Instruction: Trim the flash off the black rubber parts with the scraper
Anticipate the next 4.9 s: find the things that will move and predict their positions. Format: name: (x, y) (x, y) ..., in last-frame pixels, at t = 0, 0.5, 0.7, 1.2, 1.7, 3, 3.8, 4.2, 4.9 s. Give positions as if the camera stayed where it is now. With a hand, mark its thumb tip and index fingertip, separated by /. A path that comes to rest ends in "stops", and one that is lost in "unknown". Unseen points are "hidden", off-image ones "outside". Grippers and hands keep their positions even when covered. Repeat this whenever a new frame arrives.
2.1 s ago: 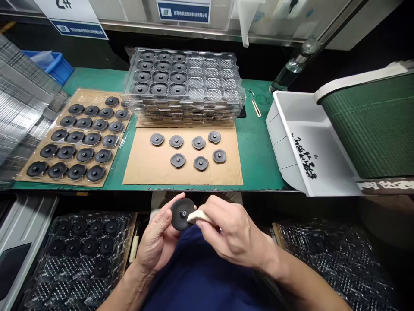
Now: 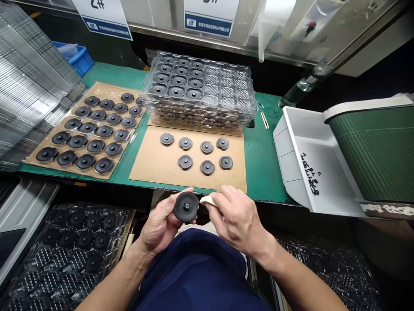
cream plastic scraper: (208, 201) (202, 207) (196, 197) (186, 209) (191, 198) (173, 213) (185, 209) (184, 216) (243, 168)
black rubber disc: (186, 207) (194, 216) (190, 209) (188, 216) (174, 201) (177, 216) (165, 205) (168, 208) (188, 227)
left hand: (177, 195)/(191, 191) (188, 200)/(199, 205) (179, 196)/(191, 192) (180, 200)/(194, 199) (168, 206)/(168, 187) (167, 201)/(183, 198) (169, 219)/(158, 191) (170, 221)/(160, 192) (191, 215)/(195, 207)
right hand: (210, 204)/(210, 208) (205, 213)/(201, 213) (200, 206)/(200, 206) (194, 210)/(189, 207) (192, 206)/(197, 215) (185, 213)/(185, 209) (185, 218)/(191, 228) (187, 222)/(190, 230) (243, 167)/(243, 172)

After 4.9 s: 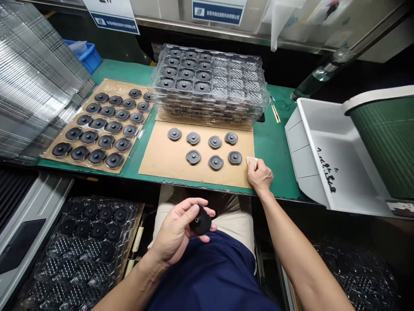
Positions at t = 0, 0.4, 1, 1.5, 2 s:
black rubber disc: (199, 220) (212, 226) (210, 199) (195, 200) (187, 200)
left hand: (203, 208)/(206, 200) (223, 214)/(221, 210) (180, 186)/(206, 182) (164, 189)/(191, 182) (158, 190)/(185, 184)

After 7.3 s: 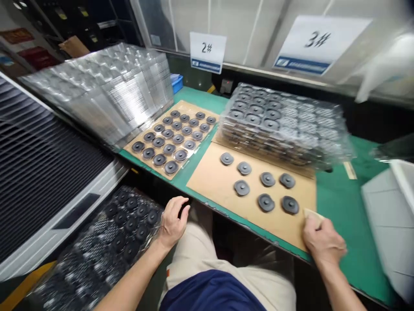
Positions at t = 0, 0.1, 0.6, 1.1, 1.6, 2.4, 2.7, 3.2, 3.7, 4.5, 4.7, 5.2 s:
cream plastic scraper: (313, 218) (310, 215) (308, 212) (309, 227) (277, 248) (287, 260) (283, 267) (281, 262) (283, 267) (266, 249) (258, 252) (257, 244)
black rubber disc: (226, 159) (226, 159) (226, 159) (222, 186) (256, 245) (253, 253) (250, 258) (252, 259) (251, 261) (249, 257) (246, 263) (243, 250)
left hand: (184, 206)/(185, 200) (198, 200)/(199, 194) (221, 167)/(215, 151) (228, 188)/(223, 171) (262, 262)/(252, 218) (259, 257)/(253, 228) (252, 244)/(252, 233) (257, 243)/(258, 238) (254, 241)/(262, 245) (250, 238)/(258, 245) (249, 235)/(261, 258) (240, 231)/(251, 235)
right hand: (309, 216)/(313, 219) (308, 215)/(310, 218) (308, 214)/(308, 218) (308, 226)/(301, 230) (282, 246)/(270, 248) (291, 275)/(304, 295) (289, 279)/(306, 301) (287, 277)/(295, 292) (285, 272)/(288, 284) (275, 262)/(272, 264) (269, 261)/(266, 255) (265, 253)/(265, 256)

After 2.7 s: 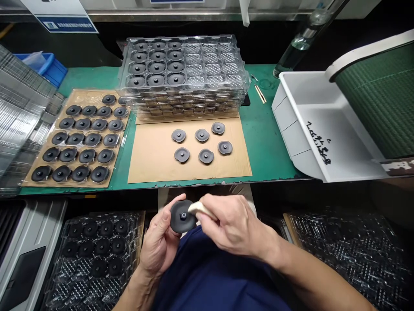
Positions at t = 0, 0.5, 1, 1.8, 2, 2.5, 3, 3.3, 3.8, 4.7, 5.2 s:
cream plastic scraper: (199, 209) (200, 206) (202, 208) (190, 203) (181, 210) (182, 204) (176, 206) (173, 200) (163, 222) (176, 200) (166, 213)
black rubber disc: (183, 216) (185, 216) (188, 217) (186, 215) (184, 221) (182, 213) (178, 215) (166, 205) (153, 208) (163, 209) (170, 224)
left hand: (170, 208)/(180, 196) (175, 204)/(187, 197) (178, 203)/(194, 199) (175, 202)/(191, 201) (176, 200)/(193, 211) (169, 200)/(184, 197) (167, 200)/(183, 198) (153, 212)/(158, 189) (140, 223)/(140, 196) (146, 214)/(155, 193) (158, 208)/(173, 210)
right hand: (203, 216)/(215, 223) (204, 214)/(213, 220) (202, 212)/(208, 218) (197, 208)/(198, 210) (190, 211)/(190, 207) (186, 207)/(191, 208) (182, 209)/(186, 209) (170, 205)/(181, 211) (167, 223)/(178, 230) (178, 210)/(187, 215) (172, 221)/(178, 216)

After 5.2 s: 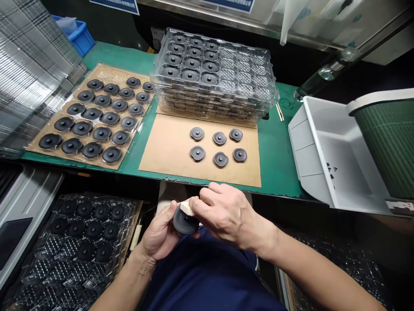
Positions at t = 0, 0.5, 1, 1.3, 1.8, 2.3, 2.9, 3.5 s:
cream plastic scraper: (188, 207) (190, 201) (188, 204) (192, 194) (175, 214) (180, 203) (178, 208) (187, 211)
black rubber disc: (186, 219) (183, 210) (183, 199) (176, 202) (177, 224) (175, 199) (176, 220) (180, 201)
left hand: (177, 200)/(191, 205) (175, 193)/(189, 193) (182, 211)/(176, 185) (166, 210)/(167, 183) (173, 201)/(191, 204) (176, 215)/(167, 187) (169, 200)/(185, 205) (167, 196)/(176, 183)
right hand: (193, 216)/(198, 212) (196, 206)/(200, 208) (192, 209)/(201, 220) (195, 201)/(203, 210) (187, 216)/(186, 213) (186, 212)/(198, 222) (189, 210)/(191, 211) (190, 215)/(201, 223)

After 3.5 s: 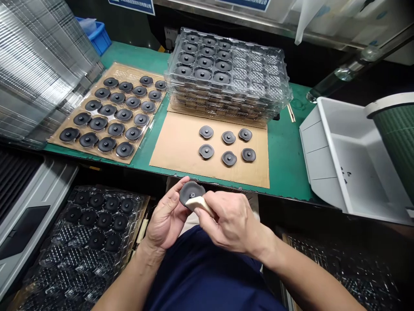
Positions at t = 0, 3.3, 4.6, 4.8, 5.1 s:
cream plastic scraper: (199, 205) (259, 161) hidden hidden (262, 163)
black rubber disc: (192, 195) (131, 61) (131, 76) stops
left hand: (179, 190)/(187, 178) (133, 82)/(134, 84) (130, 72)/(126, 73) (132, 74)/(127, 75) (133, 74)/(128, 72)
right hand: (202, 209)/(212, 218) (258, 163)/(261, 169) unknown

